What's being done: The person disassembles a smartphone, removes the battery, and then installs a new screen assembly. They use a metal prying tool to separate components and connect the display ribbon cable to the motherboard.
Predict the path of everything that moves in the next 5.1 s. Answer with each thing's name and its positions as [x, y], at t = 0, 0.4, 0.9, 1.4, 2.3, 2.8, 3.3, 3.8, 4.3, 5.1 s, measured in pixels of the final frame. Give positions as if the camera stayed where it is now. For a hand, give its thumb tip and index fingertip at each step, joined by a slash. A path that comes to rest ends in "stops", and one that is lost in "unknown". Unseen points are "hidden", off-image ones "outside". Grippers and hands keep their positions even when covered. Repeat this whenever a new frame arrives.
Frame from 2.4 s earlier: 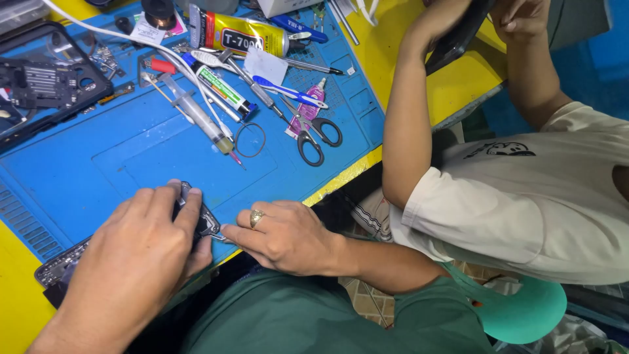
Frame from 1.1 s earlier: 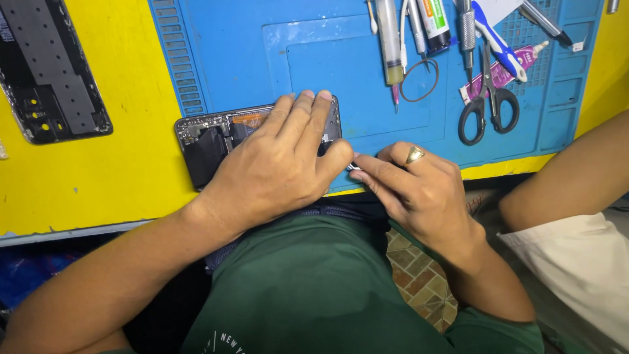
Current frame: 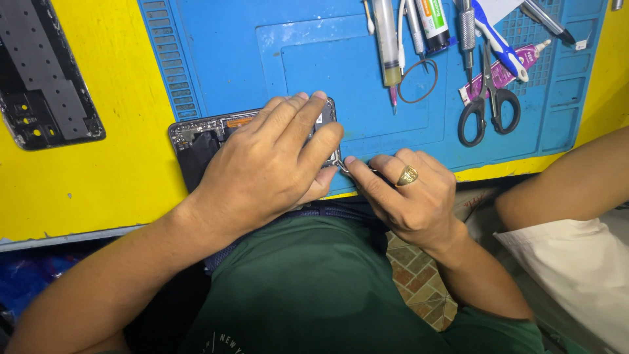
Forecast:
curved metal tweezers: [358, 172] [356, 171] [355, 167] [354, 170] [371, 169] [366, 156] [354, 141] [353, 146] [357, 145] [372, 195]
left hand: [330, 164]/[327, 131] [337, 155]/[318, 136] [336, 158]/[317, 135] [341, 158]/[318, 137] [332, 167]/[321, 111] [338, 158]/[324, 131] [336, 158]/[323, 130] [336, 160]/[322, 121] [336, 165]/[332, 100] [327, 173]/[327, 94]
right hand: [355, 170]/[349, 160] [352, 168]/[349, 157] [349, 169]/[347, 153] [353, 171]/[348, 158] [353, 172]/[346, 160] [361, 156]/[363, 145] [350, 143]/[351, 130] [353, 146]/[352, 134] [355, 143]/[355, 132] [340, 169]/[335, 151]

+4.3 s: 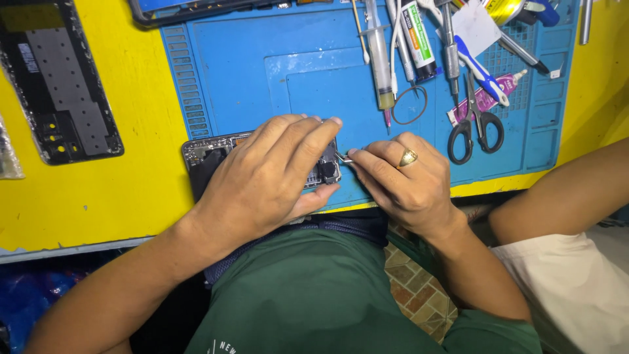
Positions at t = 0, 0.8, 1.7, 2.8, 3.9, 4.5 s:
curved metal tweezers: [356, 162] [371, 208] hidden [381, 162] [366, 150] [362, 125]
small black speaker module: [328, 157] [328, 157] [323, 150] [321, 124] [301, 97] [298, 95]
left hand: [337, 180]/[334, 122] [329, 188]/[329, 117] [324, 189]/[320, 112] [315, 137]/[314, 122] [299, 110]/[282, 110] [288, 107]/[287, 110]
right hand: [354, 161]/[354, 150] [341, 184]/[336, 168] [340, 182]/[334, 175] [353, 132]/[348, 118] [338, 130]/[341, 129] [316, 121]/[313, 87]

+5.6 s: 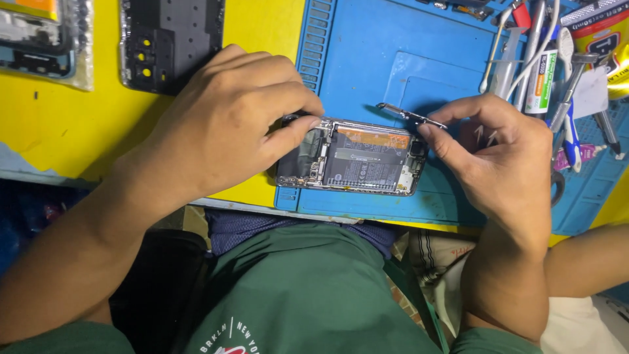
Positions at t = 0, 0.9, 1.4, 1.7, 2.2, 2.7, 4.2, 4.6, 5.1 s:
opened smartphone with exposed battery: [350, 157] [351, 154] [351, 156] [356, 159] [356, 159] [356, 159] [336, 151] stops
curved metal tweezers: [486, 136] [536, 139] [534, 118] [532, 115] [526, 98] [536, 90] [368, 129] stops
small black speaker module: [411, 115] [438, 103] [442, 79] [443, 74] [450, 58] [461, 43] [410, 52] stops
left hand: [313, 120]/[311, 116] [322, 114]/[319, 119] [324, 118]/[325, 121] [371, 129]/[348, 133] [331, 115]/[347, 131] [361, 109]/[347, 120] [303, 115]/[287, 132] [302, 116]/[284, 133] [302, 121]/[290, 134]
right hand: [423, 126]/[437, 125] [446, 112]/[477, 108] [446, 93]/[479, 90] [446, 94]/[479, 89] [451, 81]/[477, 78] [456, 70]/[492, 71] [375, 127]/[367, 109] [373, 124]/[364, 107] [366, 126]/[359, 110]

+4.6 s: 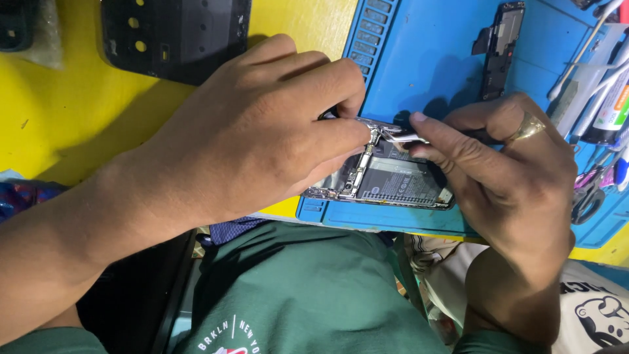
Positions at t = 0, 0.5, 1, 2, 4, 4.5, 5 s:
opened smartphone with exposed battery: [378, 164] [377, 164] [392, 167] stops
curved metal tweezers: [421, 140] [417, 140] [547, 94] outside outside outside outside
left hand: [345, 121]/[323, 146] [344, 127]/[329, 145] [373, 114]/[334, 131] outside [530, 70]/[510, 73] unknown
right hand: [426, 134]/[422, 114] [418, 135]/[417, 119] [555, 106]/[558, 81] outside outside [479, 89]/[508, 46] outside

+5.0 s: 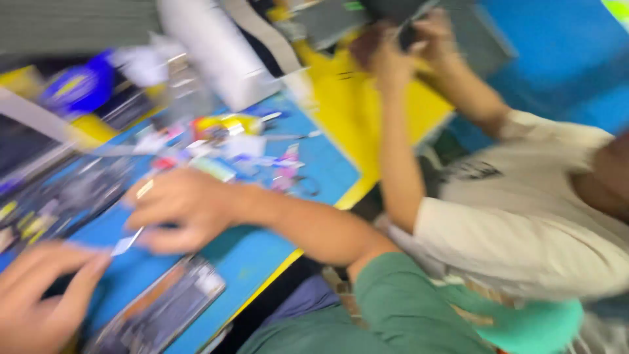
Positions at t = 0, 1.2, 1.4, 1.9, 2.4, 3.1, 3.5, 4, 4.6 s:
opened smartphone with exposed battery: [152, 317] [158, 329] [163, 325] [128, 308] [59, 246] [62, 269] [38, 275] outside outside
curved metal tweezers: [138, 234] [154, 229] [162, 220] [182, 198] stops
left hand: [96, 252]/[92, 260] [191, 346]/[163, 286] [189, 348]/[171, 292] [142, 327]/[141, 258] [43, 308]/outside outside/[97, 221] outside/[69, 234] outside outside/[45, 250]
right hand: [138, 239]/[128, 232] [118, 255]/[135, 245] [128, 281]/[110, 260] [147, 295]/[76, 266] [122, 245]/[88, 211] [110, 280]/[81, 260] [115, 268]/[110, 266] [114, 249]/[134, 251] [114, 281]/[109, 273]

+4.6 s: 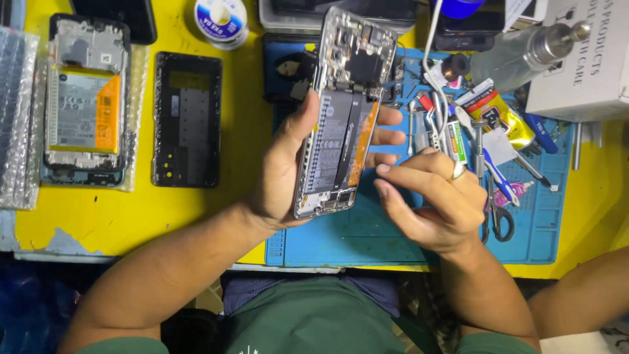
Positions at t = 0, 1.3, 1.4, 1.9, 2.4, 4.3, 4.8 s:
opened smartphone with exposed battery: [344, 116] [331, 117] [333, 119] [326, 115] [313, 115] [302, 214] [307, 233]
left hand: [310, 96]/[391, 117] [319, 111]/[348, 89] [324, 118]/[343, 81] [307, 116]/[352, 104] [269, 104]/[364, 97] [303, 231]/[278, 270] [280, 271]/[273, 182]
right hand: [379, 177]/[387, 170] [356, 182]/[354, 173] [355, 184]/[355, 174] [359, 183]/[356, 173] [360, 184]/[360, 176] unknown

